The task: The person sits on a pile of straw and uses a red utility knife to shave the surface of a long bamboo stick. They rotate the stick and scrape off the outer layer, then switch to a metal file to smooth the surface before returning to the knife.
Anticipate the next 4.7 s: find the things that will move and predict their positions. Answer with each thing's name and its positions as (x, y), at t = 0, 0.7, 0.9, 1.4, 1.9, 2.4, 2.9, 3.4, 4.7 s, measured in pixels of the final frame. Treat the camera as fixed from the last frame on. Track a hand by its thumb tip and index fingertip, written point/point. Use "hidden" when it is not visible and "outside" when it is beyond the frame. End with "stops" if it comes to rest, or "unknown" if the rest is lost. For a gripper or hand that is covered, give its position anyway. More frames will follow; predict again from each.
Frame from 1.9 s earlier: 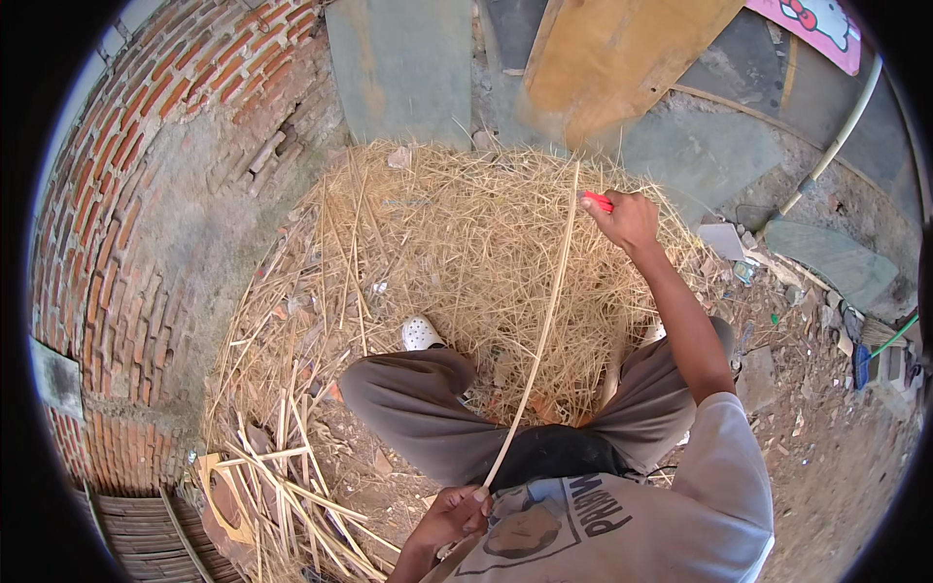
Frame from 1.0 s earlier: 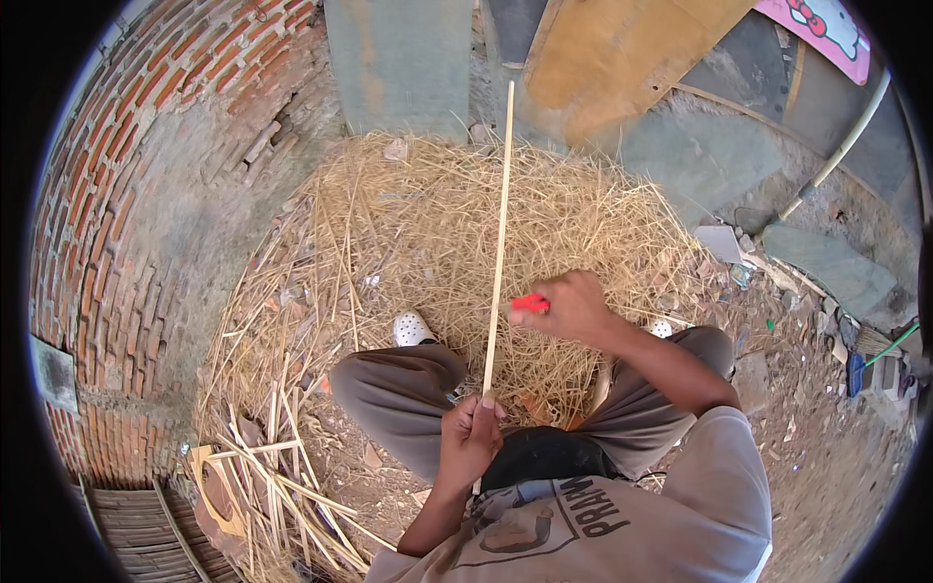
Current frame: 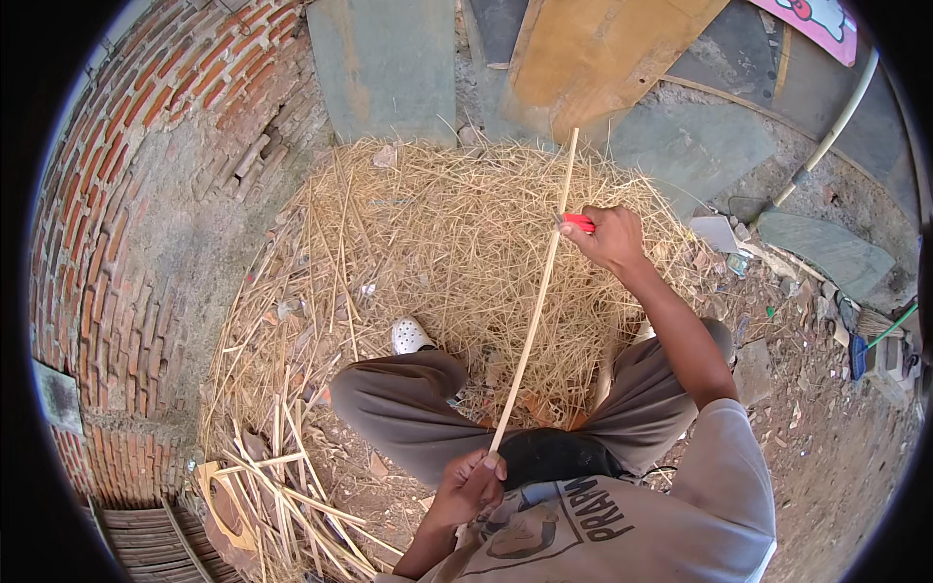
red utility knife: (579, 223) (563, 240) (510, 340) (528, 304) (526, 298) (535, 277) (522, 306) (509, 335) (603, 194)
thin bamboo strip: (539, 303) (492, 320) (489, 285) (508, 278) (503, 280) (511, 304) (558, 350) (482, 279) (537, 339)
left hand: (489, 455)/(501, 474) (456, 474)/(472, 474) (481, 421)/(493, 407) (497, 423)/(499, 402) (496, 430)/(493, 409) (494, 459)/(493, 442) (474, 501)/(476, 488) (471, 410)/(467, 391) (470, 487)/(474, 485)
right hand: (557, 227)/(588, 229) (546, 244)/(571, 258) (494, 353)/(529, 329) (508, 320)/(545, 304) (508, 307)/(547, 293) (517, 293)/(559, 277) (605, 172)/(622, 213) (495, 357)/(528, 331) (583, 190)/(609, 211)

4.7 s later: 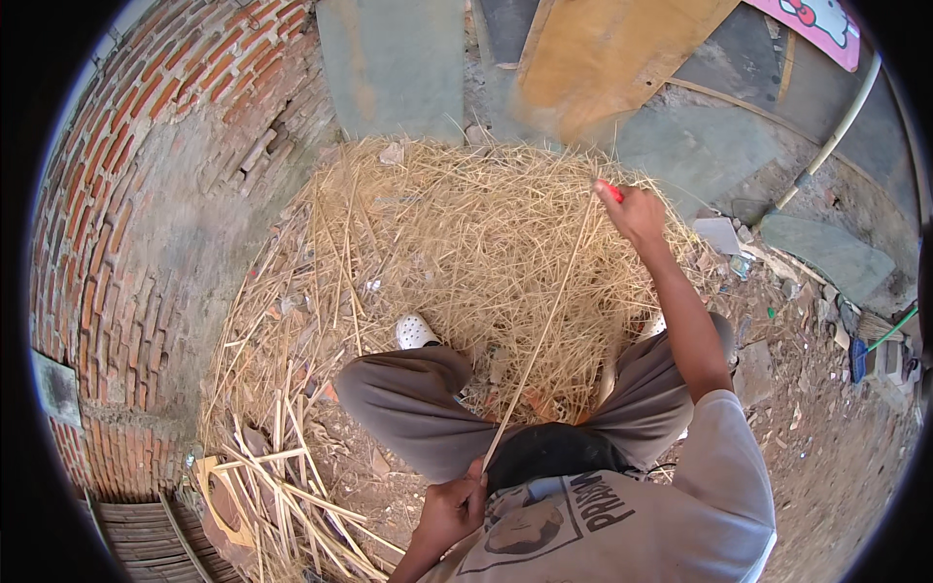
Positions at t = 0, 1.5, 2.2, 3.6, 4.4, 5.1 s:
red utility knife: (612, 192) (547, 380) (558, 379) (555, 381) (548, 388) (488, 350)
thin bamboo strip: (547, 332) (418, 440) stops
wide bamboo stick: hidden hidden hidden hidden (247, 326) (294, 206)
left hand: (478, 480)/(482, 479) (443, 471)/(439, 477) (351, 507)/(350, 525) (336, 455)/(325, 457) (227, 298)/(228, 290) (229, 174)/(245, 167)
right hand: (593, 187)/(617, 209) (573, 384)/(595, 367) (594, 380)/(610, 368) (592, 381)/(617, 372) (572, 384)/(593, 376) (502, 312)/(512, 293)

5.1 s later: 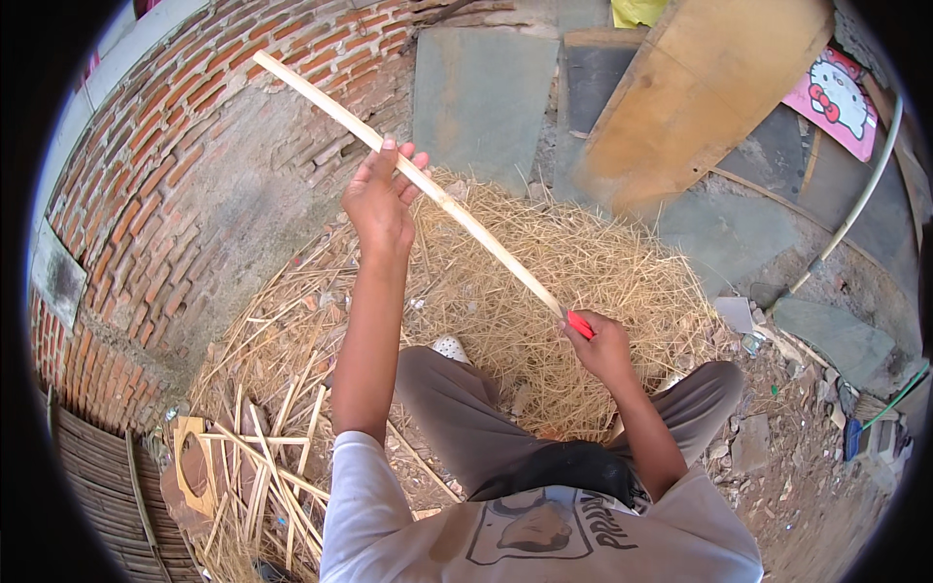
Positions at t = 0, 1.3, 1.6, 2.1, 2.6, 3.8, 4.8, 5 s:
red utility knife: (579, 324) (639, 520) stops
wide bamboo stick: (430, 189) (625, 263) (627, 261) (616, 256) (605, 246) (560, 234) (589, 245) (590, 241)
long machete with pale handle: hidden (675, 534) (675, 534) (696, 472) (715, 337) (533, 263) (562, 259) (550, 255)
left hand: (387, 142)/(394, 144) (589, 175)/(615, 195) (600, 176)/(622, 193) (516, 40)/(560, 89) (545, 102)/(578, 151) (482, 114)/(493, 141) (523, 125)/(526, 151) (535, 126)/(533, 151)
right hand: (561, 326)/(570, 314) (640, 524)/(642, 535) (637, 541)/(633, 551) (669, 530)/(663, 537) (681, 405)/(681, 410) (533, 345)/(535, 337) (540, 336)/(543, 329) (546, 335)/(549, 327)

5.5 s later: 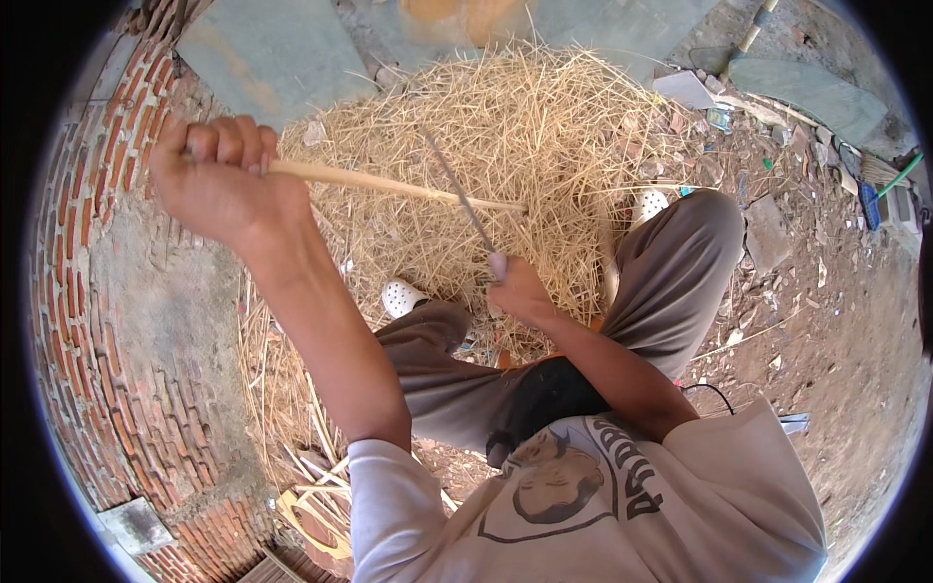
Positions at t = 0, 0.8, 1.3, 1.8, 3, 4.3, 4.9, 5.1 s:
wide bamboo stick: (386, 185) (397, 167) (384, 183) (388, 187) (385, 198) (405, 221) (472, 217) (468, 190)
long machete with pale handle: (469, 211) (363, 175) (402, 186) (369, 180) (347, 185) (343, 215) (402, 178) (396, 142)
left hand: (178, 133)/(192, 179) (169, 137)/(188, 193) (171, 143)/(189, 194) (169, 162)/(189, 189) (173, 183)/(192, 215) (178, 194)/(212, 252) (250, 97)/(280, 189) (257, 27)/(288, 115)
right hand: (484, 280)/(484, 268) (419, 269)/(418, 255) (448, 280)/(448, 272) (408, 279)/(409, 266) (393, 281)/(397, 270) (417, 322)/(418, 309) (459, 316)/(461, 297) (471, 280)/(472, 260)

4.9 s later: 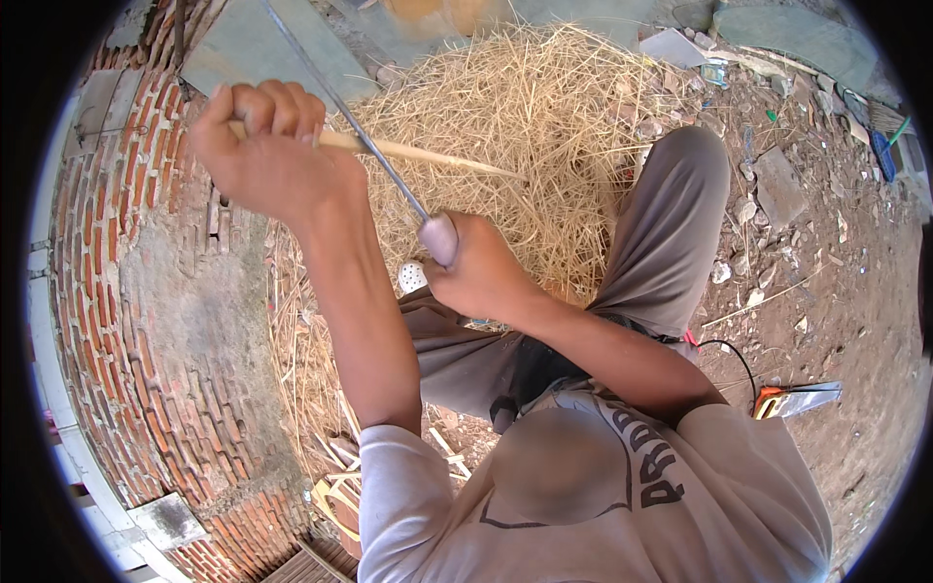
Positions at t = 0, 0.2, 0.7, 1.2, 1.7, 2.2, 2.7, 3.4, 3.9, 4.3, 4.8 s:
wide bamboo stick: (391, 147) (396, 132) (404, 88) (391, 120) (374, 154) (373, 162) (373, 154) (387, 139) (372, 121) (373, 131) (372, 148)
long machete with pale handle: (367, 143) (361, 115) (385, 91) (366, 134) (391, 171) (309, 186) (415, 164) (339, 145) (416, 135) (413, 140) (401, 148)
left hand: (224, 90)/(247, 143) (225, 49)/(252, 98) outside/(260, 49) (200, 89)/(204, 142) (184, 161)/(197, 206) (183, 178)/(199, 219) (191, 162)/(210, 207) (197, 130)/(210, 162) (206, 89)/(215, 107) (203, 97)/(212, 123) (192, 150)/(205, 187)
right hand: (430, 260)/(432, 243) (439, 226)/(442, 210) (437, 195)/(442, 180) (411, 229)/(413, 217) (427, 248)/(427, 237) (389, 257)/(386, 244) (432, 239)/(430, 229) (389, 230)/(394, 226) (417, 209)/(422, 205) (425, 208)/(426, 204) (417, 219)/(417, 213)

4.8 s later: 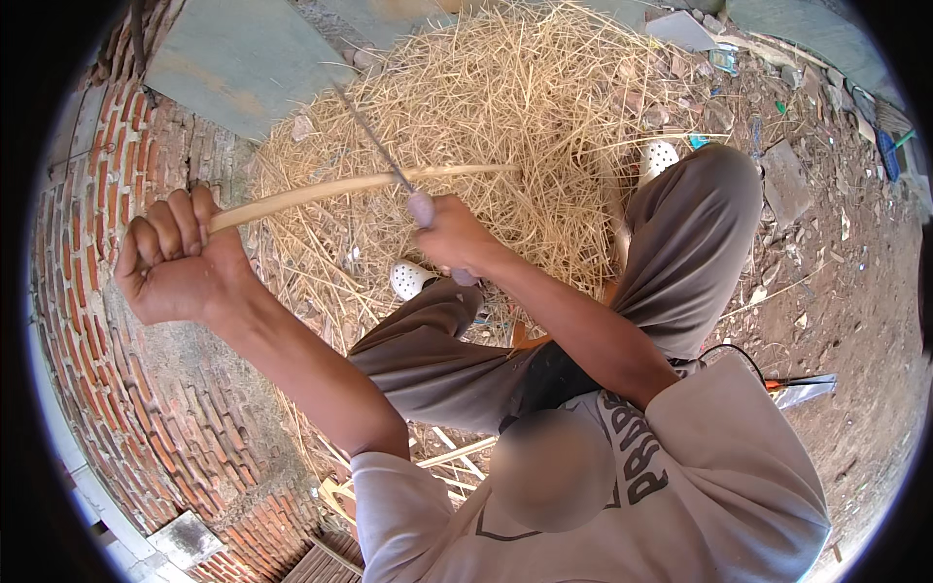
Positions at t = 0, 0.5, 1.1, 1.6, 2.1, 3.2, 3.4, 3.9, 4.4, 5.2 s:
wide bamboo stick: (354, 184) (342, 184) (354, 178) (358, 157) (350, 172) (341, 208) (346, 207) (340, 222) (320, 236) (346, 234)
long machete with pale handle: (388, 157) (302, 178) (395, 155) (351, 141) (387, 152) (319, 230) (363, 203) (426, 193) (517, 205) (435, 193)
left hand: (128, 233)/(155, 271) (125, 249)/(154, 277) (130, 199)/(151, 245) (128, 164)/(137, 210) (132, 199)/(147, 239) (144, 303)/(174, 316) (152, 316)/(180, 323) (158, 302)/(184, 314) (200, 263)/(231, 268) (218, 295)/(262, 306)
right hand: (412, 242)/(412, 233) (391, 249)/(389, 242) (411, 243)/(413, 237) (389, 239)/(392, 231) (438, 232)/(440, 225) (403, 293)/(408, 285) (415, 284)/(419, 279) (464, 265)/(470, 255) (559, 275)/(563, 272) (477, 255)/(480, 252)

